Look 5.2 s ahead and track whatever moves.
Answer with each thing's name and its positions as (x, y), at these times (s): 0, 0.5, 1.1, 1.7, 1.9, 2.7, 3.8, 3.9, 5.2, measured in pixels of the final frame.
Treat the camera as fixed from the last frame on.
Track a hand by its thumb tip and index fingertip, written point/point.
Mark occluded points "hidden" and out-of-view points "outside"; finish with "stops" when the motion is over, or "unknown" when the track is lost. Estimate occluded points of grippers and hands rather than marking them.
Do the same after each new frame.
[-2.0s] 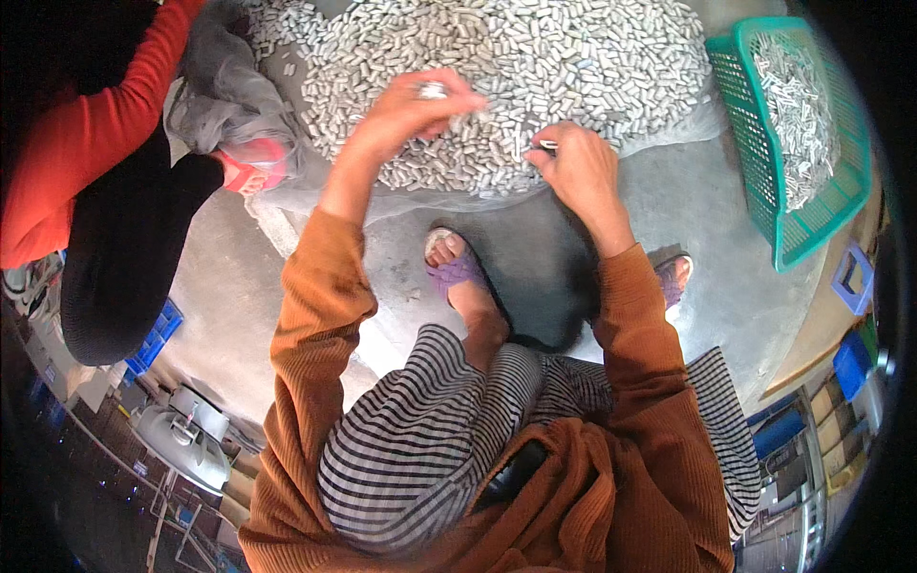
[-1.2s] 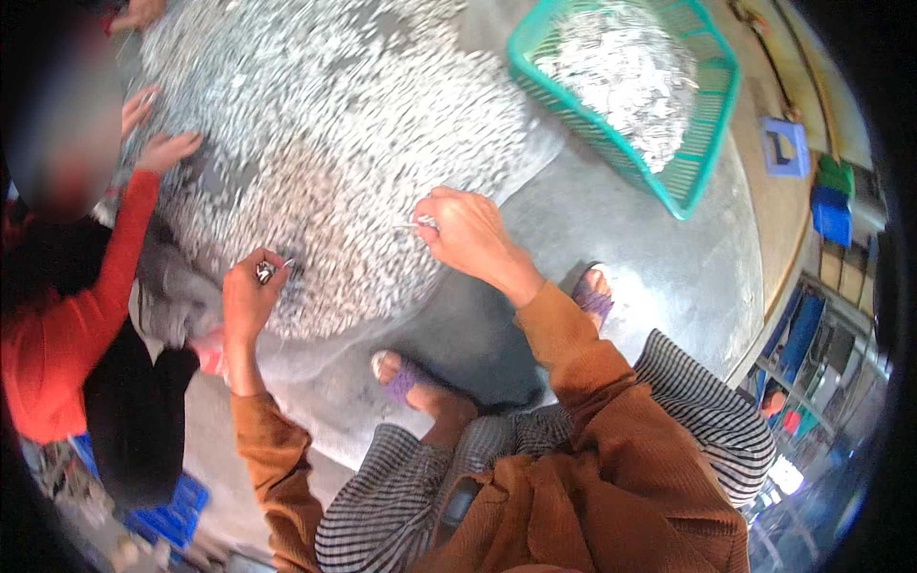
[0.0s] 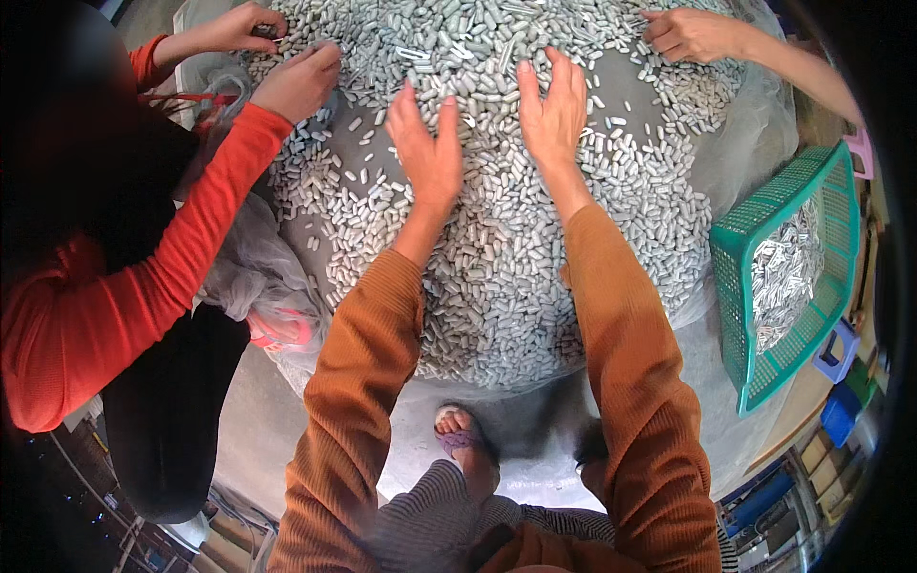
handful of white pellets and metal clips: (487, 103) (481, 213) hidden hidden hidden hidden hidden hidden hidden
small bunch of metal clips: hidden hidden hidden (424, 219) (436, 176) (416, 176) (422, 174) (416, 182) (569, 193)
small bunch of metal clips: hidden hidden hidden (562, 135) (607, 113) (605, 170) (565, 217) (569, 211) (648, 200)
left hand: (451, 101)/(412, 84) (446, 174)/(469, 160) (426, 268)/(433, 225) (442, 231)/(431, 226) (443, 175)/(450, 166) (447, 161)/(448, 147) (436, 150)/(450, 150) (436, 160)/(448, 158) (577, 206)/(575, 191)
right hand: (523, 67)/(546, 50) (520, 168)/(496, 165) (613, 260)/(613, 227) (562, 143)/(563, 128) (605, 118)/(602, 100) (618, 168)/(599, 148) (546, 197)/(535, 184) (531, 193)/(527, 183) (620, 203)/(621, 190)

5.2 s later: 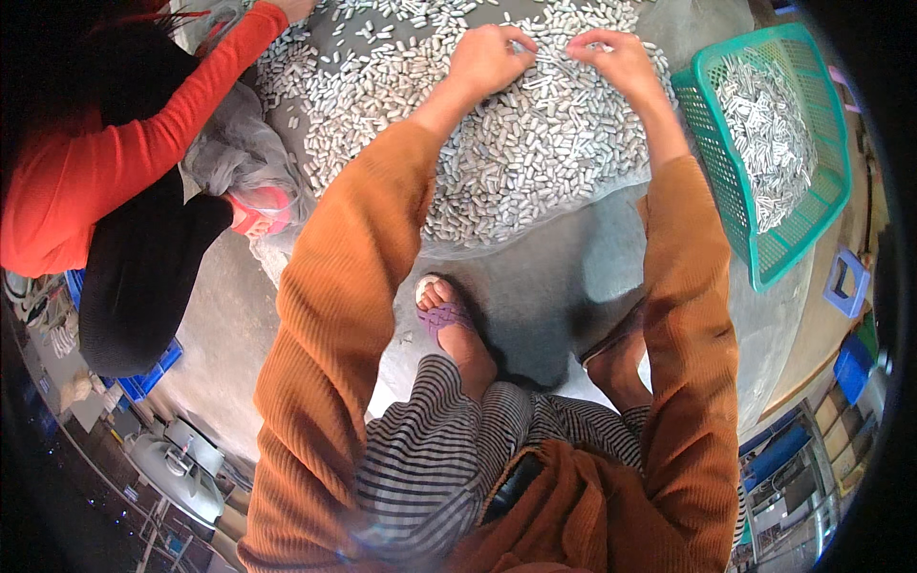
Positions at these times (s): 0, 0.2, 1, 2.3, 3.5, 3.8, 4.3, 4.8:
small bunch of metal clips: (516, 47) (525, 45) (521, 63) (496, 64) (551, 141) (405, 184) (382, 163) (359, 114)
small bunch of metal clips: (595, 49) (581, 59) (622, 88) (610, 138) (692, 182) (615, 169) (568, 158) (503, 161)
left hand: (525, 56)/(522, 47) (535, 54)/(532, 48) (549, 51)/(549, 56) (519, 45)/(513, 50) (569, 160)/(558, 156) (407, 158)/(419, 153) (398, 157)/(397, 134) (372, 115)/(364, 101)
right hand: (567, 51)/(568, 46) (564, 64)/(572, 60) (607, 89)/(602, 76) (588, 143)/(588, 131) (694, 176)/(687, 160) (607, 142)/(595, 143) (541, 154)/(542, 167) (476, 168)/(484, 161)

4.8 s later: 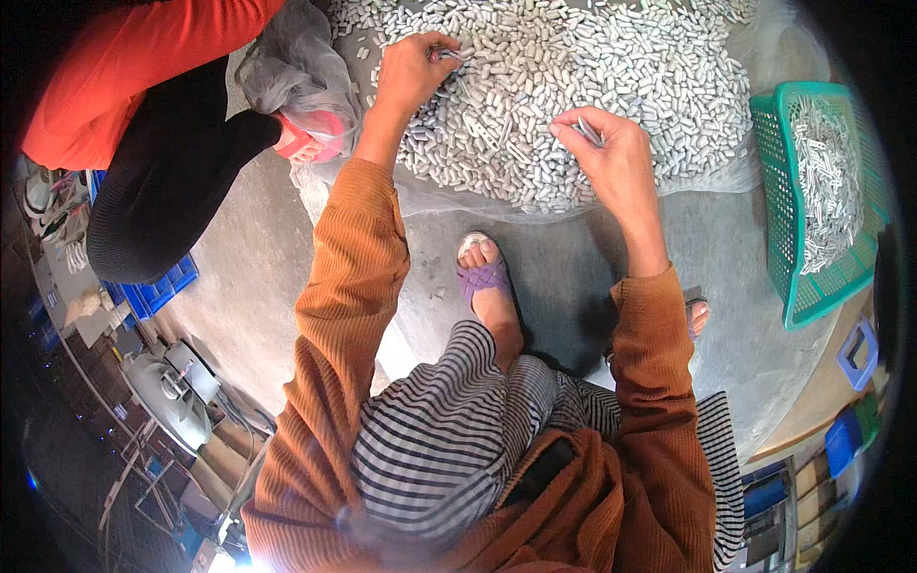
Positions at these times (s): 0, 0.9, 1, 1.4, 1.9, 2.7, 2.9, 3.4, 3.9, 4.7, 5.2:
small bunch of metal clips: (444, 54) (438, 86) (462, 106) hidden hidden hidden hidden hidden hidden hidden hidden
small bunch of metal clips: (589, 133) (591, 170) (573, 167) (616, 150) hidden hidden hidden hidden hidden hidden hidden
small bunch of metal clips: hidden hidden hidden hidden hidden (573, 136) (574, 142) (572, 123) (628, 176) (837, 198) (808, 183)
left hand: (458, 58)/(452, 44) (469, 97)/(464, 92) (486, 123)/(488, 113) (524, 132)/(560, 101) (470, 136)/(479, 126) (582, 152)/(566, 132) (583, 154)/(572, 139) (589, 140)/(582, 131) (623, 182)/(634, 160) (540, 75)/(550, 53) (500, 97)/(510, 68)
right hand: (562, 132)/(569, 128) (585, 130)/(565, 139) (573, 126)/(546, 137) (633, 116)/(610, 121) (826, 156)/(841, 145) (622, 161)/(622, 152) (601, 170)/(596, 162) (712, 155)/(714, 140) (655, 128)/(609, 125) (830, 178)/(840, 177) (802, 165)/(807, 163)

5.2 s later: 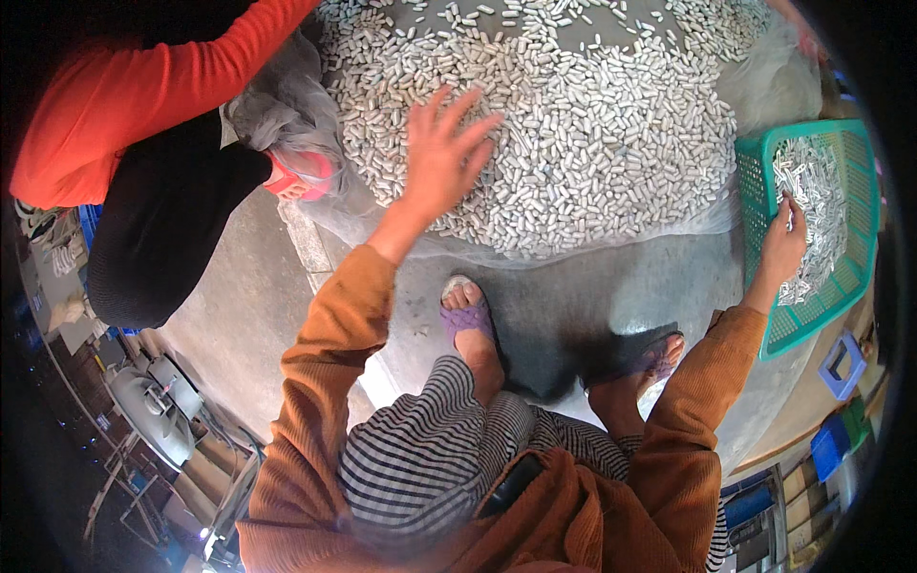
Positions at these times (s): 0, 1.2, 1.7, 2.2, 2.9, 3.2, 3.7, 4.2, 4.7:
handful of white pellets and metal clips: hidden hidden hidden hidden outside outside (556, 58) hidden hidden
left hand: (485, 143)/(496, 115) (499, 81)/(504, 44) (464, 148)/(440, 103) (503, 110)/(466, 68) outside outside (484, 31)/(499, 10) (487, 93)/(489, 60) (519, 13)/(511, 8)
right hand: (785, 201)/(790, 197) (717, 170)/(725, 168) (723, 170)/(723, 163) (498, 132)/(494, 110) outside outside (612, 26)/(593, 15) (671, 61)/(666, 57) (589, 14)/(594, 9)

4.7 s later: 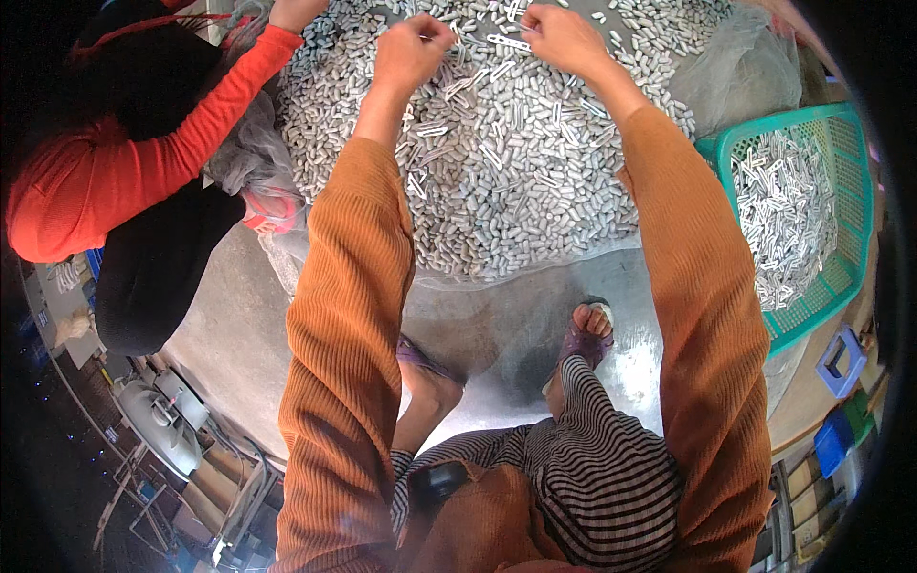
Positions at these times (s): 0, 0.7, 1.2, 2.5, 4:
bunch of silver metal clips: (447, 37) (448, 167) (500, 119) (553, 89) (535, 111)
bunch of silver metal clips: hidden (592, 125) (580, 85) (658, 106) (674, 164)
left hand: (452, 39)/(446, 34) (481, 170)/(485, 161) (518, 123)/(503, 114) (571, 111)/(551, 98) (571, 115)/(570, 115)
right hand: (528, 28)/(535, 20) (582, 151)/(598, 140) (576, 100)/(571, 80) (650, 94)/(635, 86) (674, 160)/(651, 142)

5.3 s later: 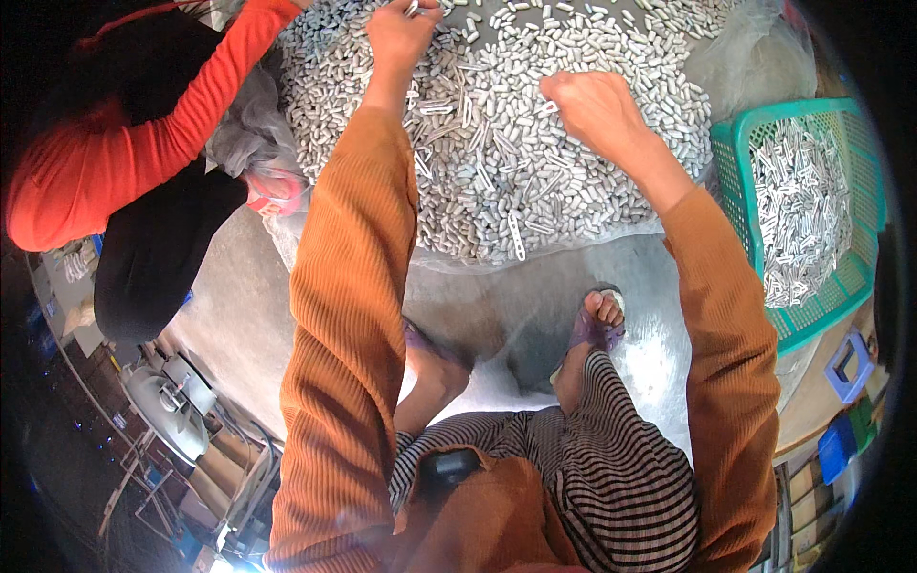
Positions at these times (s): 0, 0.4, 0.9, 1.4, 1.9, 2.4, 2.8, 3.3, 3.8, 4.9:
bunch of silver metal clips: (414, 9) (413, 22) (444, 62) (547, 146) (528, 173) (502, 157) (518, 189) (509, 181) (503, 179) (511, 181)
bunch of silver metal clips: hidden hidden (667, 112) (698, 152) (655, 162) (697, 173) (656, 191) (665, 182) (601, 208) (566, 231)
left hand: (433, 9)/(424, 12) (433, 7)/(435, 12) (445, 49)/(462, 42) (551, 153)/(549, 145) (544, 176)/(539, 174) (532, 171)/(530, 166) (543, 196)/(516, 198) (508, 180)/(512, 179) (518, 186)/(504, 175) (520, 186)/(508, 175)
right hand: (569, 97)/(556, 92) (569, 99)/(557, 88) (635, 97)/(619, 95) (679, 144)/(671, 142) (650, 163)/(656, 152) (693, 160)/(679, 164) (642, 193)/(657, 189) (644, 179)/(652, 179) (579, 211)/(579, 210) (538, 246)/(553, 249)

